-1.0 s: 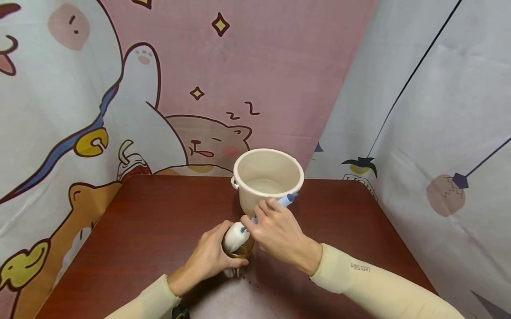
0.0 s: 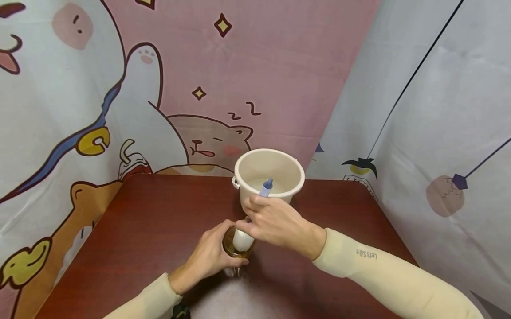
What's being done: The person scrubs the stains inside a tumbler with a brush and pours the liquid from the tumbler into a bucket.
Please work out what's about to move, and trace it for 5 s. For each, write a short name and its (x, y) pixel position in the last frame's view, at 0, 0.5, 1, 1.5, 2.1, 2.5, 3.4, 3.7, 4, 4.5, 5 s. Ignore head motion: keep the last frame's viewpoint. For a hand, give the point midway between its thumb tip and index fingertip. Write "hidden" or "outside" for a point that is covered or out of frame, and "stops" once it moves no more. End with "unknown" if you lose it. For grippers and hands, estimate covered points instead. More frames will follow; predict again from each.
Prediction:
sponge brush with blue handle: (253, 216) (257, 213) (259, 214) (261, 217) (257, 215) (256, 216) (256, 216) (259, 216) (263, 218) stops
right hand: (255, 218) (261, 218) (261, 226) (259, 227) (258, 218) (257, 216) (262, 222) (263, 226) (263, 228) (260, 227) (265, 221)

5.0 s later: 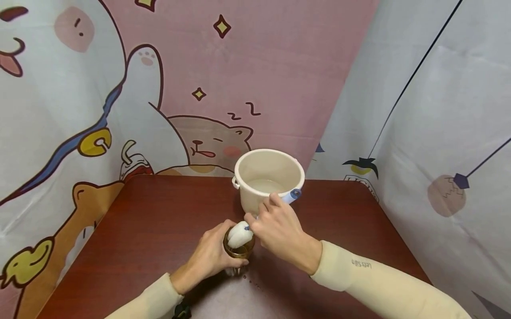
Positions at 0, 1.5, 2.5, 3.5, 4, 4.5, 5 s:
sponge brush with blue handle: (263, 218) (281, 223) (300, 229) (304, 236) (304, 239) stops
right hand: (264, 221) (281, 227) (302, 230) (306, 238) (308, 243) (309, 218) (303, 182)

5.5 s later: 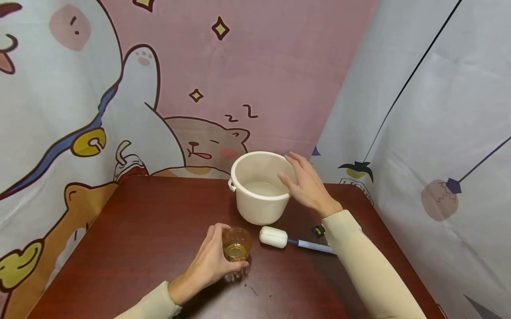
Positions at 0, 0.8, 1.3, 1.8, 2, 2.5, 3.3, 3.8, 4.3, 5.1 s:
amber glass tumbler: (236, 246) (235, 246) (234, 245) (235, 235) (236, 228) (234, 206) (233, 175) (235, 160) (245, 152) (250, 147)
left hand: (245, 249) (244, 249) (243, 248) (245, 236) (246, 231) (246, 208) (241, 177) (243, 161) (251, 153) (256, 148)

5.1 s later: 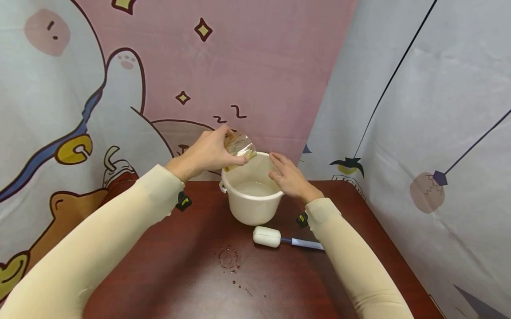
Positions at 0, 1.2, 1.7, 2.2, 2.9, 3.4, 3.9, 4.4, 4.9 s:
amber glass tumbler: (239, 148) (239, 152) (240, 153) (240, 156) (239, 158) (239, 160) (236, 162) (235, 166) (234, 167)
left hand: (245, 149) (245, 153) (244, 153) (245, 156) (243, 157) (242, 160) (241, 163) stops

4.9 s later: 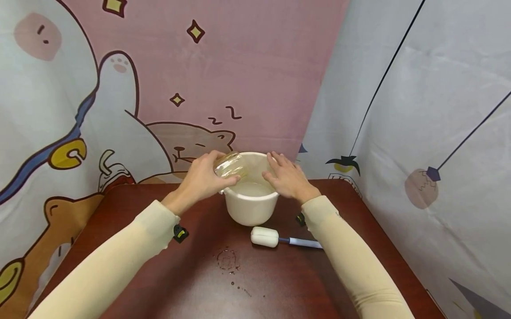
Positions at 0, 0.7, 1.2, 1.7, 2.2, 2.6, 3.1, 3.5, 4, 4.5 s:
amber glass tumbler: (230, 167) (229, 171) (226, 173) (223, 177) (223, 180) (222, 183) (220, 190) (219, 196) (216, 204) (215, 213)
left hand: (237, 167) (237, 170) (234, 170) (231, 175) (231, 178) (231, 182) (228, 190) (226, 196) (224, 205) (222, 215)

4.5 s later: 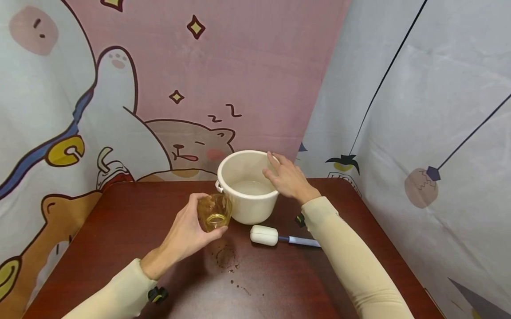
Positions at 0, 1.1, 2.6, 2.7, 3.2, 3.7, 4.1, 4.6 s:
amber glass tumbler: (215, 212) (214, 230) (212, 233) stops
left hand: (222, 213) (221, 230) (218, 234) (218, 234) (218, 235) (216, 234) (212, 232) (209, 231)

